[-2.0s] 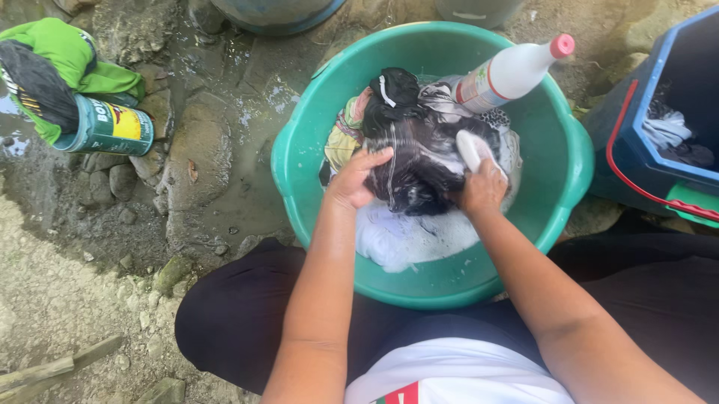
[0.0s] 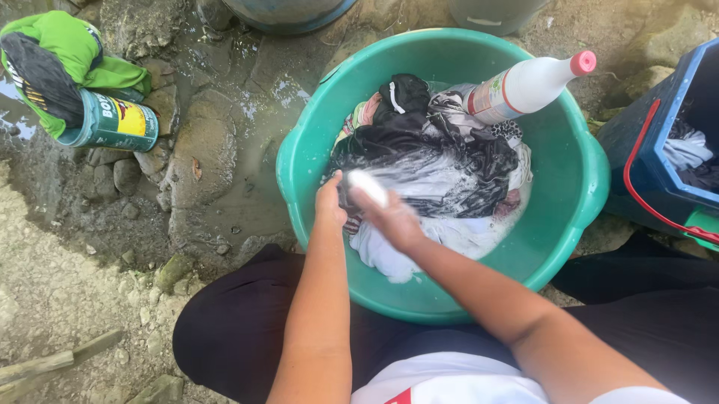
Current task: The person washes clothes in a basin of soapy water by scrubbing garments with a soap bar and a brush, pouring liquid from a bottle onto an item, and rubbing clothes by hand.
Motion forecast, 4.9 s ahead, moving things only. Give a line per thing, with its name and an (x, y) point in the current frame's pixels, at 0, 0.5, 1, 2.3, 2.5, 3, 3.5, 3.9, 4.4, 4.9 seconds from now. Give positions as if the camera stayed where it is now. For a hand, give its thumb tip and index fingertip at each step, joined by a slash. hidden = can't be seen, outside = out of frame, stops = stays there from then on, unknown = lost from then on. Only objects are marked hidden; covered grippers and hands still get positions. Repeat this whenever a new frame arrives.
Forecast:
black and lilac patterned shorts: (421, 171) (408, 168) (390, 165) (424, 188) (438, 193) (425, 183) (411, 179) (441, 180) (403, 165) (368, 168)
white scrub brush: (367, 189) (376, 182) (425, 167) (487, 287) stops
left hand: (334, 170)/(337, 171) (328, 170)/(326, 171) (320, 171)/(314, 173) (384, 165)/(408, 154) (418, 173)/(439, 168) (343, 158)/(410, 159) (319, 157)/(369, 130) (436, 160)/(447, 163) (374, 172)/(390, 159) (334, 155)/(362, 142)
right hand: (404, 186)/(380, 179) (382, 207)/(383, 193) (422, 188)/(413, 175) (395, 217)/(400, 191) (422, 174)/(437, 175) (496, 151)/(500, 156) (445, 204)/(443, 154) (445, 165)/(445, 163) (458, 142)/(474, 128) (426, 199)/(438, 147)

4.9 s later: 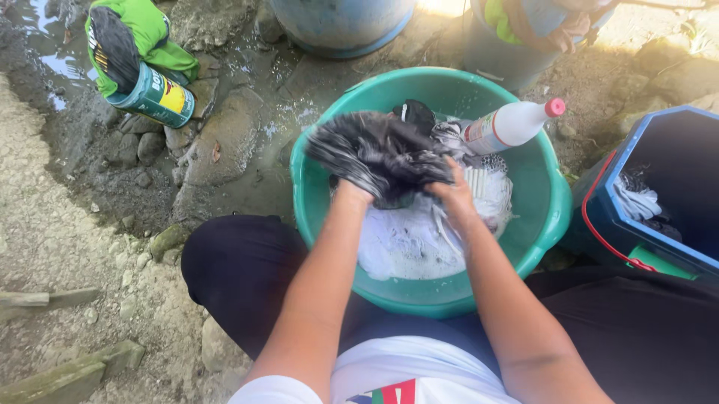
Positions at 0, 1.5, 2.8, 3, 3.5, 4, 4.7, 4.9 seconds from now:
black and lilac patterned shorts: (380, 155) (403, 173) (390, 159) (402, 186) (410, 182) (381, 171) (397, 176) (417, 186)
left hand: (356, 137)/(380, 131) (382, 151)/(396, 156) (371, 131)/(392, 123) (389, 155)/(408, 150) (423, 175)/(434, 171) (386, 150)/(403, 145) (401, 152)/(415, 152) (434, 167)/(436, 166)
right hand: (421, 191)/(438, 152) (401, 197)/(408, 161) (435, 188)/(439, 160) (432, 177)/(426, 159) (409, 176)/(419, 186) (461, 142)/(455, 126) (384, 200)/(387, 172) (421, 171)/(424, 160)

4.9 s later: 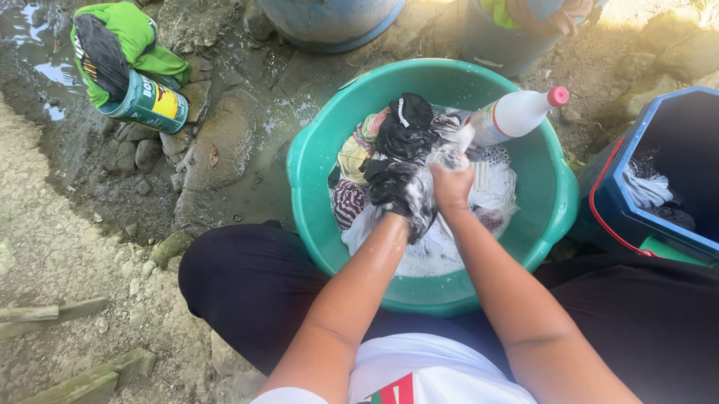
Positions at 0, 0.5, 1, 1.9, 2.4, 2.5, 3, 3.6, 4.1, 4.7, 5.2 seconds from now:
black and lilac patterned shorts: (413, 185) (411, 179) (383, 156) (411, 167) (403, 144) (408, 168) (415, 150) (405, 169) (416, 175) (411, 165) (409, 170)
white scrub brush: (458, 223) (458, 223) (458, 223) (458, 223) (473, 212) (456, 219) (486, 204) (447, 249) (354, 154) (371, 145) (409, 149)
left hand: (430, 165)/(432, 163) (380, 152)/(402, 155) (338, 133)/(363, 123) (371, 132)/(406, 131) (357, 127)/(407, 112) (378, 123)/(414, 113) (377, 128)/(394, 121) (381, 189)/(374, 169) (350, 173)/(369, 178) (347, 161)/(366, 156) (354, 172)/(367, 169)
right hand: (416, 170)/(418, 159) (485, 139)/(497, 142) (421, 178)/(434, 148) (461, 155)/(471, 157) (441, 232)/(442, 230) (448, 225)/(448, 223) (475, 212)/(482, 203) (422, 272)/(423, 270) (357, 203)/(370, 184) (380, 195)/(393, 167) (403, 197)/(399, 172)

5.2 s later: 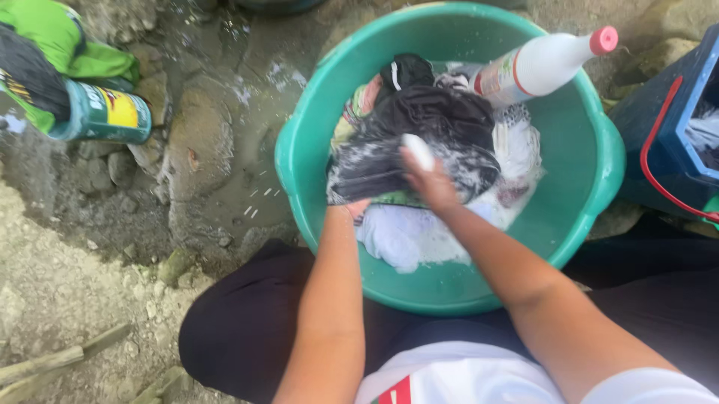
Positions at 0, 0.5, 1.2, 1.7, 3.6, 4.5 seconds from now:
black and lilac patterned shorts: (413, 146) (403, 161) (413, 133) (409, 147) (389, 150) (414, 181)
white scrub brush: (417, 154) (503, 157) (541, 185) (472, 226) (493, 175) hidden
left hand: (351, 160)/(365, 154) (385, 146)/(403, 138) (351, 105)/(380, 89) (346, 161)/(361, 152) (378, 169)/(374, 149) (369, 166)/(381, 158)
right hand: (411, 180)/(402, 154) (499, 149)/(496, 134) (521, 170)/(528, 161) (440, 242)/(445, 236) (484, 183)/(484, 179) (422, 233)/(421, 220)

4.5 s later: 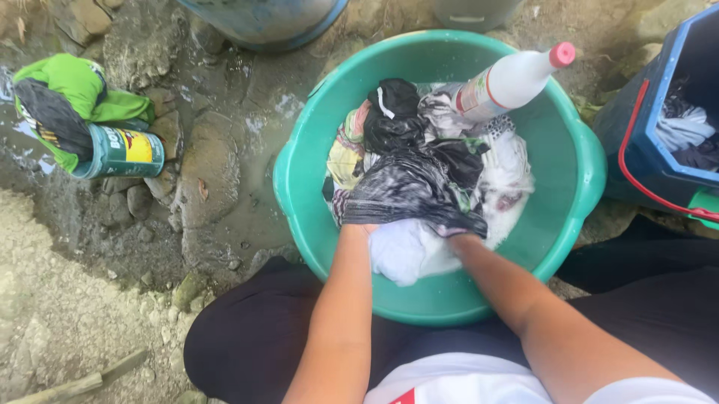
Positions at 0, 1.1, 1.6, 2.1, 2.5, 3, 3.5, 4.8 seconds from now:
black and lilac patterned shorts: (413, 189) (403, 170) (417, 156) (417, 182) (442, 170) (445, 166) (450, 176) (432, 172)
white scrub brush: hidden (461, 172) (407, 96) stops
left hand: (368, 176)/(380, 167) (363, 171)/(369, 158) (379, 169)/(394, 160) (422, 141)/(436, 140) (435, 173)/(420, 133) (392, 168)/(405, 164) (407, 173)/(443, 161) (377, 183)/(383, 188)
right hand: (427, 239)/(426, 227) (447, 184)/(468, 177) (415, 180)/(419, 163) (420, 178)/(431, 153) (446, 169)/(444, 149) (502, 155)/(500, 131) (423, 168)/(406, 173) (496, 136)/(499, 126)

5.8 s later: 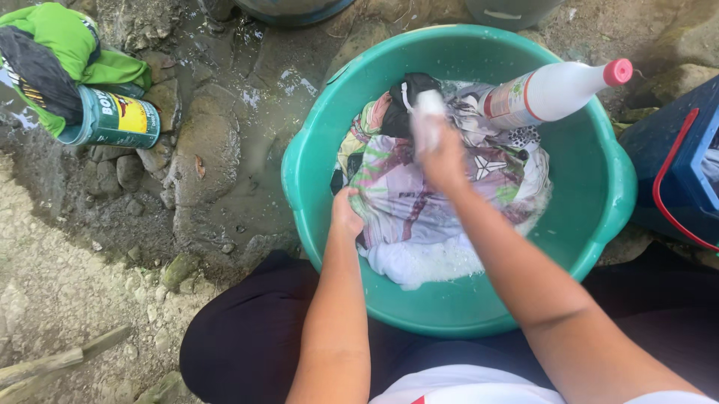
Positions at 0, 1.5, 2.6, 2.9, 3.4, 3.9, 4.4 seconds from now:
black and lilac patterned shorts: (425, 189) (436, 225) (427, 164) (427, 151) (420, 154) (427, 149) (416, 158)
white scrub brush: (428, 119) (592, 169) (426, 200) (394, 206) (408, 178) (382, 195) (497, 176)
left hand: (356, 189)/(361, 184) (254, 257)/(399, 220) (362, 194)/(363, 190) (363, 185)/(370, 180) (335, 178)/(344, 173) (338, 179)/(350, 176) (355, 152)/(389, 155)
right hand: (419, 151)/(430, 117) (592, 171)/(580, 152) (452, 247)/(455, 231) (404, 212)/(399, 195) (423, 195)/(417, 172) (403, 203)/(394, 183) (461, 198)/(476, 171)

